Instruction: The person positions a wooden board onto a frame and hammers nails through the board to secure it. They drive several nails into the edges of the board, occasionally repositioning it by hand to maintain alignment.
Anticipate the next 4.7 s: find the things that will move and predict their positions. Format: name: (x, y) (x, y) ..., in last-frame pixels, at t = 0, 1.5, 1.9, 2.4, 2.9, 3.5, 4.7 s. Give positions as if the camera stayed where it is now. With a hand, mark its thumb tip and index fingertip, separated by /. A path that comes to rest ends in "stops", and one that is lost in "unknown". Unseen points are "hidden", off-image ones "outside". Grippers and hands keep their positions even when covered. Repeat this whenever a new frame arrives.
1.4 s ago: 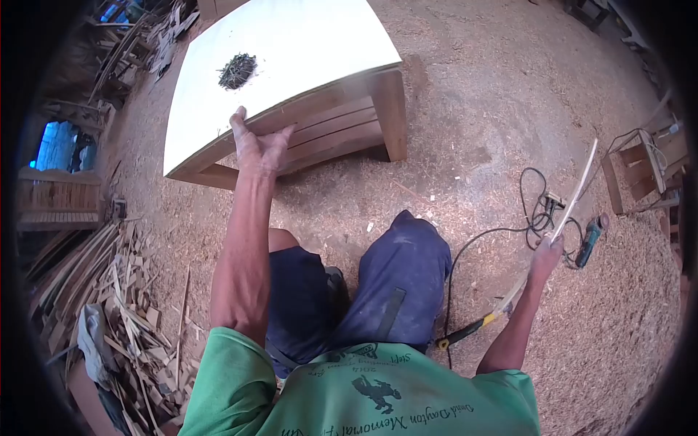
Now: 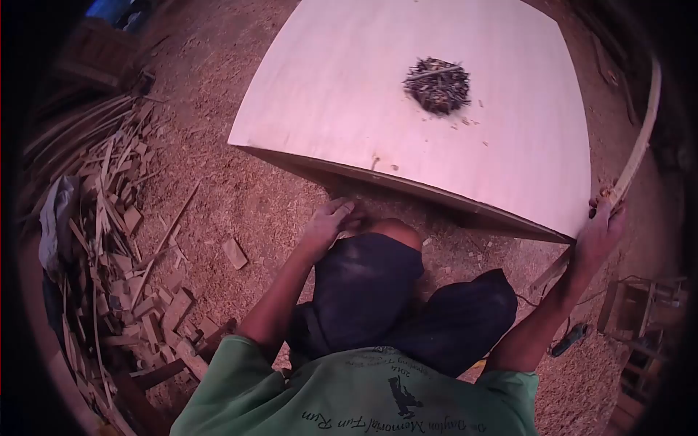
long thin wooden strip: (619, 191) (623, 212) (628, 213) (633, 190) (583, 35) hidden hidden
left hand: (351, 204)/(358, 202) (362, 236)/(362, 217) (371, 196)/(367, 184) (329, 230)/(329, 226) (264, 265)/(265, 262) (281, 225)/(288, 215) (590, 193)/(585, 183)
right hand: (605, 198)/(606, 187) (612, 212)/(615, 207) (614, 213)/(617, 207) (613, 211)/(621, 208) (596, 123)/(603, 96) (179, 241)/(151, 173) (454, 353)/(458, 358)

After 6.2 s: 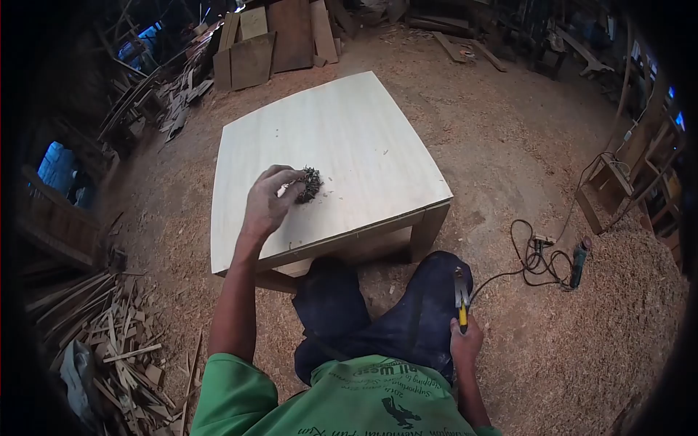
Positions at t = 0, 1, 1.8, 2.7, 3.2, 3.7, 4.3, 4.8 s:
yellow and black claw hammer: (462, 314) (444, 313) (273, 272) (220, 260) (271, 237) (288, 243) stops
pale plywood board: (322, 161) (322, 161) (322, 161) (322, 161) (322, 161) (328, 173) stops
left hand: (301, 188)/(301, 173) (270, 188)/(278, 182) (208, 267)/(211, 263) (213, 267)/(216, 262) (218, 275)/(214, 265) (217, 276)/(216, 268) stops
right hand: (455, 322)/(461, 324) (438, 325)/(447, 326) (285, 297)/(280, 264) (239, 281)/(213, 258) (276, 246)/(262, 230) (448, 205)/(454, 183) (449, 208)/(454, 189) (453, 208)/(458, 191)

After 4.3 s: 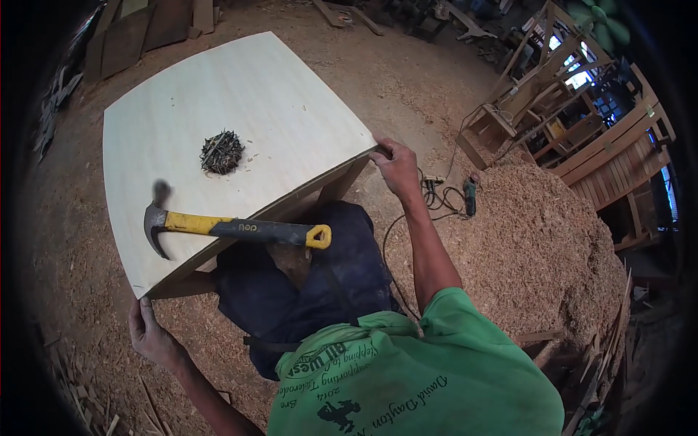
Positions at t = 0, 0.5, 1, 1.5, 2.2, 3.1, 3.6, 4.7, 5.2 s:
yellow and black claw hammer: (216, 227) (216, 227) (216, 227) (216, 227) (218, 247) (206, 245) (158, 274) (172, 280) (156, 282)
left hand: (141, 300)/(136, 292) (142, 302)/(138, 295) (146, 301)/(138, 292) (157, 275)/(138, 288) (153, 278)/(136, 285) (145, 277)/(133, 282) stops
right hand: (373, 155)/(374, 138) (375, 155)/(376, 140) (375, 152)/(377, 135) (369, 155)/(376, 137) (236, 286)/(220, 254) (222, 267)/(194, 228) (177, 290)/(139, 266) (190, 297)/(156, 276) (173, 304)/(136, 280)

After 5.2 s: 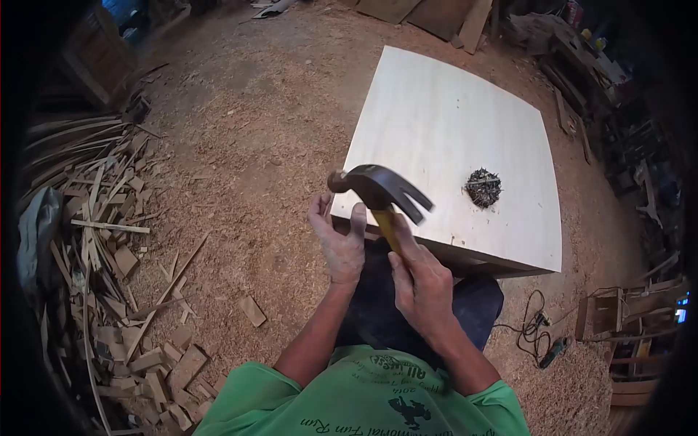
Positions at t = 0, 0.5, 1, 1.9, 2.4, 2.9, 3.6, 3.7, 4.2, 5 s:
yellow and black claw hammer: (388, 229) (375, 222) (573, 304) (569, 299) (569, 298) (576, 304) (580, 298) (581, 308) (565, 315) (587, 294)
small nail: hidden hidden hidden hidden (560, 250) (558, 264) stops
left hand: (363, 208)/(323, 194) (356, 206)/(331, 190) (460, 195)/(451, 179) (496, 160)/(499, 152) (559, 252)/(560, 250) (558, 263)/(557, 261) (554, 266)/(553, 260) (554, 274)/(558, 258) (548, 272)/(560, 252) (548, 268)/(561, 246)
right hand: (389, 257)/(395, 218) (390, 263)/(396, 221) (559, 316)/(579, 300) (551, 319)/(572, 301) (551, 319)/(574, 301) (563, 315)/(584, 300) (568, 314)/(586, 294) (571, 316)/(590, 301) (554, 325)/(567, 312) (576, 309)/(598, 291)

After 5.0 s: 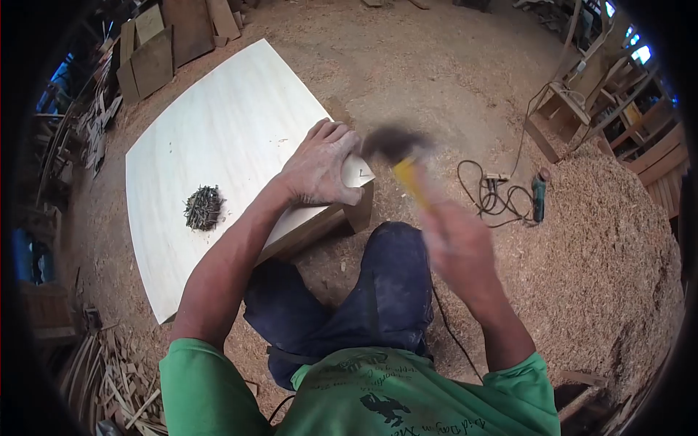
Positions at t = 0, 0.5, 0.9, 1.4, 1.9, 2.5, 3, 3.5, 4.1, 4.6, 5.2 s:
yellow and black claw hammer: (412, 183) (399, 195) (400, 198) (417, 199) (393, 201) (394, 199) (415, 203) (389, 202) (399, 209) (387, 202) (441, 214)
small nail: hidden hidden hidden hidden hidden hidden hidden (222, 230) (337, 198) (334, 198) (317, 215)
left hand: (352, 191)/(355, 145) (353, 194)/(358, 137) (353, 194)/(362, 129) (355, 192)/(359, 123) (245, 174)/(230, 150) (187, 201)/(187, 201) (166, 207)/(166, 203) (227, 209)/(230, 202) (336, 187)/(331, 181) (338, 184)/(333, 172) (186, 205)/(188, 202)
right hand: (430, 208)/(437, 158) (420, 221)/(416, 179) (424, 228)/(415, 185) (415, 225)/(416, 182) (404, 229)/(398, 190) (406, 229)/(402, 189) (426, 234)/(433, 181) (403, 232)/(400, 189) (408, 240)/(408, 189) (406, 235)/(401, 178) (436, 245)/(492, 167)

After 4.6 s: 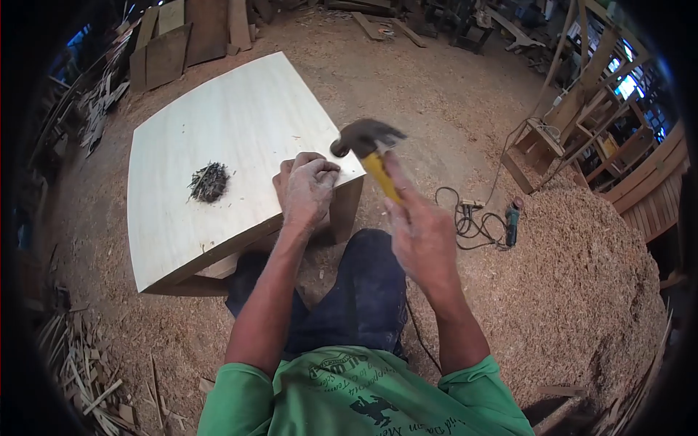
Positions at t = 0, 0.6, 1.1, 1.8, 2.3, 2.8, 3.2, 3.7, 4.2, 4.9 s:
yellow and black claw hammer: (381, 177) (423, 153) (406, 165) (371, 187) (372, 188) (355, 195) (380, 180) (384, 178) (368, 191) (340, 206)
small nail: hidden hidden (176, 183) (170, 189) (265, 194) (311, 187) (298, 187) (299, 197) (299, 197) hidden
small nail: hidden hidden hidden hidden hidden hidden hidden hidden (174, 195) (221, 208)
left hand: (336, 174)/(333, 165) (194, 177)/(194, 176) (178, 183)/(181, 182) (174, 188)/(174, 180) (268, 199)/(270, 187) (311, 192)/(309, 189) (306, 195)/(302, 185) (186, 192)/(187, 192) (174, 201)/(176, 196) (222, 216)/(218, 204)
right hand: (393, 208)/(393, 156) (420, 180)/(453, 120) (394, 196)/(414, 142) (384, 206)/(377, 163) (383, 212)/(379, 170) (364, 223)/(363, 177) (386, 208)/(394, 152) (384, 212)/(407, 153) (359, 231)/(366, 178) (352, 234)/(343, 190)

